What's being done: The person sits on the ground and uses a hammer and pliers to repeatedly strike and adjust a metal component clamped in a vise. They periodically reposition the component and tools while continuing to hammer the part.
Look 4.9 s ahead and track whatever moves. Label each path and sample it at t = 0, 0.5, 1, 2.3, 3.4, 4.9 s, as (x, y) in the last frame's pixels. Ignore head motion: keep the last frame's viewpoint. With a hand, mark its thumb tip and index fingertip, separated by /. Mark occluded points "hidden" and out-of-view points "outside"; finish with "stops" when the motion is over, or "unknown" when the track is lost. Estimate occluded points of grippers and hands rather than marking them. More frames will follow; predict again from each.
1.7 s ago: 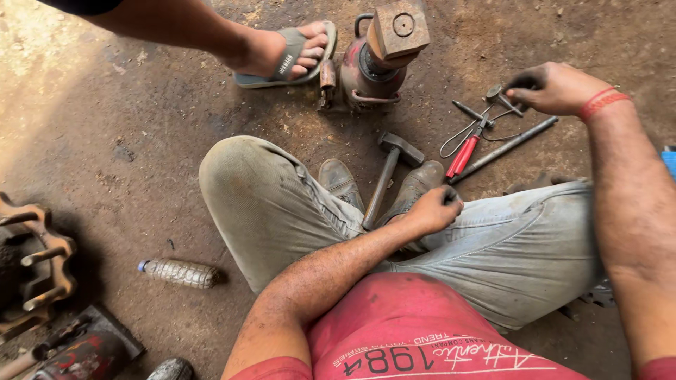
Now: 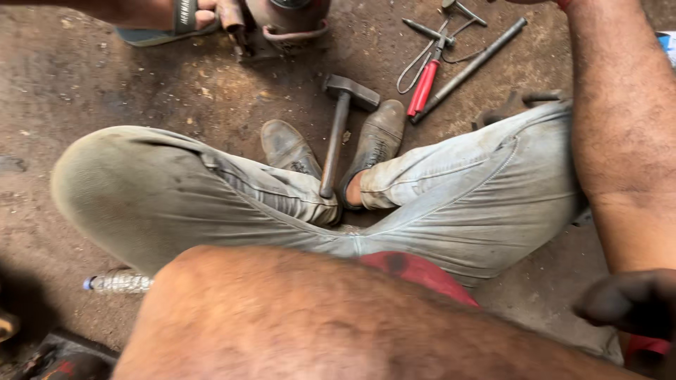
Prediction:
steel hammer: (339, 121) (339, 121) (339, 136) (334, 134) (331, 141) (320, 157)
red-handled pliers: (430, 74) (430, 74) (430, 74) (415, 76) (384, 96) (383, 53)
pointed steel bolt punch: (427, 32) (427, 32) (427, 32) (427, 32) (377, 64) outside
left hand: (619, 350)/(623, 342) (383, 139)/(369, 127) (342, 163)/(326, 146) (367, 156)/(361, 143) (359, 168)/(346, 160) (358, 109)/(333, 104)

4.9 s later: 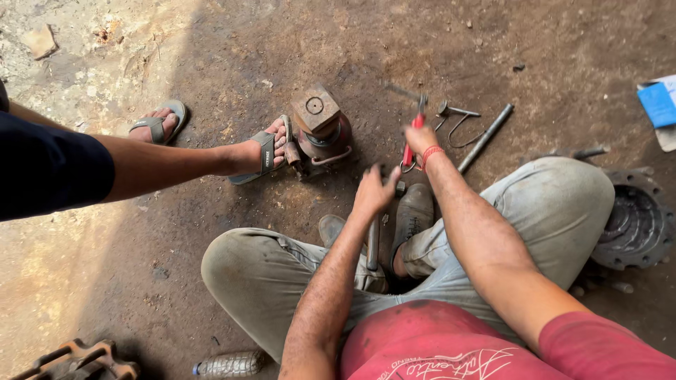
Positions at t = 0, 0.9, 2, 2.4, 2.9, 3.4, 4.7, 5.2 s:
steel hammer: (375, 222) (375, 222) (375, 222) (375, 222) (360, 193) (395, 141) (479, 61) (433, 68)
red-handled pliers: (416, 127) (364, 112) (358, 118) (354, 116) (351, 114) (342, 120) (351, 113) (351, 112)
pointed steel bolt punch: (405, 93) (407, 41) (393, 54) (392, 51) (390, 48) (363, 67) (396, 47) (392, 45)
left hand: (401, 170)/(382, 167) (376, 131)/(376, 138) (356, 156)/(355, 150) (362, 146)/(359, 145) (364, 129)/(362, 138) (353, 133)/(355, 145) (366, 126)/(366, 136) (367, 127)/(367, 133)
right hand: (400, 124)/(402, 130) (381, 133)/(376, 131) (370, 116)/(369, 114) (363, 122)/(359, 125) (346, 210)/(356, 211) (377, 154)/(377, 160) (434, 110)/(436, 106) (407, 128)/(405, 127)

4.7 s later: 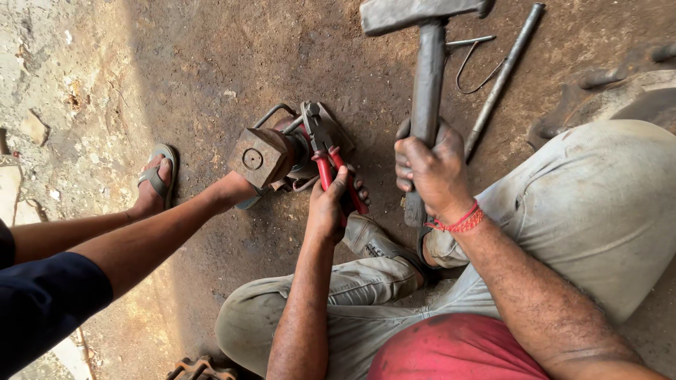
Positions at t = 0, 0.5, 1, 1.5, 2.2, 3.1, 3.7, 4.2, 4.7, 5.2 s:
steel hammer: (428, 79) (375, 100) (540, 61) (420, 92) (405, 100) (485, 69) (407, 101) (396, 144) (323, 196) (323, 196)
red-handled pliers: (324, 152) (327, 147) (331, 143) (338, 133) (331, 139) (342, 142) (373, 152) (388, 158) (400, 168) (387, 169)
pointed steel bolt punch: (300, 119) (299, 116) (303, 116) (310, 103) (304, 112) (310, 108) (344, 111) (357, 115) (368, 113) (352, 115)
red hydraulic bottle jack: (283, 151) (283, 151) (283, 151) (283, 151) (283, 151) (283, 151) (283, 151) (283, 151) (318, 131) (324, 135)
left hand: (341, 168)/(350, 171) (345, 165)/(352, 165) (349, 161)/(356, 163) (352, 157)/(359, 159) (350, 153)/(357, 157) (369, 163)/(370, 171) (398, 183)/(395, 186) (410, 196)/(410, 196) (413, 218)/(415, 204) (399, 218)/(402, 205)
right hand: (400, 145)/(403, 139) (375, 176)/(375, 172) (483, 130)/(472, 124) (406, 154)/(406, 158) (404, 166)/(406, 164) (460, 115)/(461, 111) (414, 132)/(417, 135) (396, 167)/(405, 161) (310, 83)/(317, 82) (309, 86)/(330, 89)

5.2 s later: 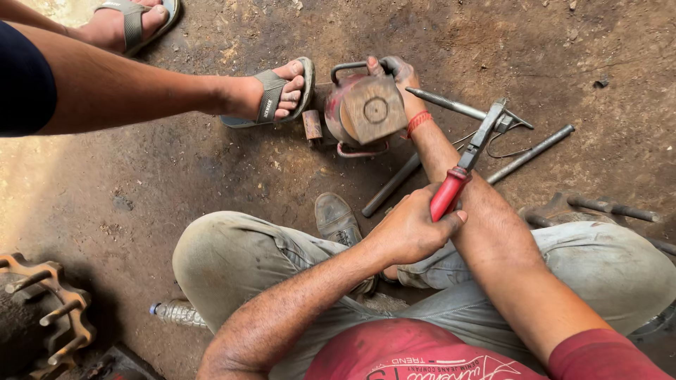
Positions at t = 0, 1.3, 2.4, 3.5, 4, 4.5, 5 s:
steel hammer: (407, 170) (440, 182) (421, 129) outside (590, 51) outside (475, 118)
red-handled pliers: (464, 169) (486, 186) (376, 117) (361, 112) (377, 112) (376, 104) (346, 109)
pointed steel bolt punch: (456, 107) (481, 132) (367, 68) (355, 69) (374, 68) (368, 62) (341, 62)
red hydraulic bottle jack: (364, 111) (316, 88) stops
left hand: (464, 216)/(454, 205) (500, 229)/(480, 236) (388, 138)/(382, 147) (378, 134)/(367, 146) (398, 140)/(383, 130) (398, 137)/(385, 138) (372, 127)/(362, 127)
right hand: (365, 56)/(377, 70) (372, 118)/(369, 122) (366, 154)/(378, 162) (482, 105)/(478, 111) (452, 148)/(450, 142) (506, 141)/(507, 134) (398, 157)/(396, 171)

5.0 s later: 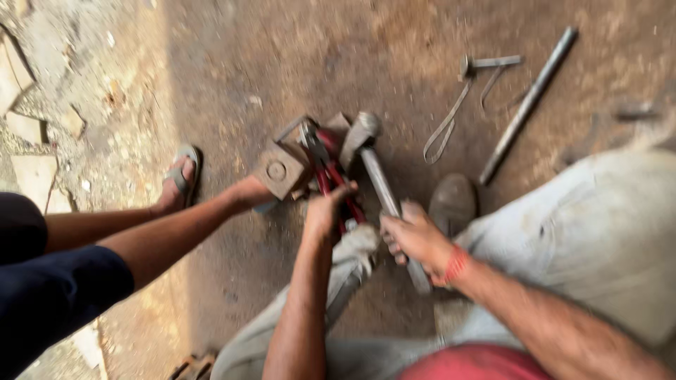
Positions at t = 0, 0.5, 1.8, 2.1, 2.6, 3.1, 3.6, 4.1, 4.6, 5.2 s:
steel hammer: (375, 174) (485, 84) (426, 103) (457, 100) (423, 117) (398, 122) (426, 106) (538, 94) (550, 101) (552, 108)
red-handled pliers: (324, 169) (350, 165) (345, 158) (344, 160) (349, 160) (347, 155) (350, 150) stops
pointed steel bolt punch: (303, 135) (326, 129) (319, 128) (318, 130) (323, 132) (321, 126) (323, 122) (324, 121) stops
left hand: (354, 174)/(349, 174) (382, 189)/(374, 185) (380, 182)/(372, 178) (377, 180)/(374, 179) (379, 181)/(370, 170) (379, 177)/(374, 174) (382, 176)/(377, 175) (382, 172)/(378, 172) stops
right hand: (382, 196)/(385, 210) (442, 160)/(444, 156) (415, 193)/(415, 190) (437, 183)/(436, 177) (415, 186)/(416, 182) (405, 189)/(407, 188) (412, 179)/(412, 190) (449, 142)/(446, 152) (480, 131)/(480, 132) (492, 128)/(485, 135)

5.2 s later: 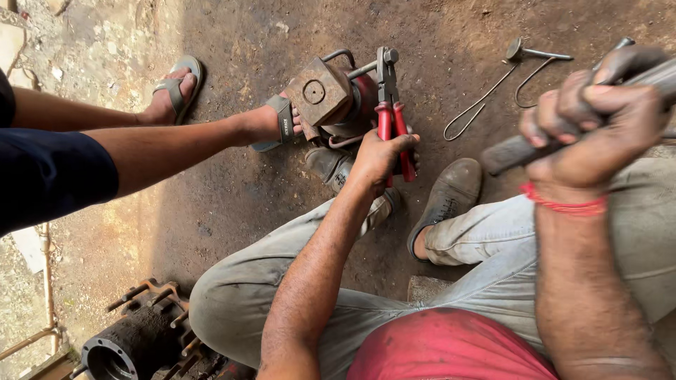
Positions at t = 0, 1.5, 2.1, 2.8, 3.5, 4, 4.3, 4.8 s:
steel hammer: (644, 87) (467, 70) (457, 77) (483, 58) (581, 50) (467, 67) (567, 29) (504, 38)
red-handled pliers: (389, 107) (383, 110) (385, 107) (382, 87) (391, 97) (389, 104) (386, 106) (402, 118)
pointed steel bolt punch: (369, 68) (364, 70) (365, 68) (356, 53) (363, 65) (365, 68) (362, 72) (378, 74)
left hand: (414, 137)/(407, 137) (408, 133)/(402, 134) (411, 133)/(405, 135) (413, 119)/(409, 123) (419, 120)/(415, 123) (415, 127)/(409, 133) (417, 132)/(412, 134) (431, 151)/(425, 149)
right hand: (570, 100)/(559, 106) (450, 132)/(449, 135) (444, 148)/(446, 147) (472, 137)/(472, 139) (548, 98)/(550, 103) (455, 128)/(458, 128) (510, 98)/(513, 94) (476, 83)/(475, 87)

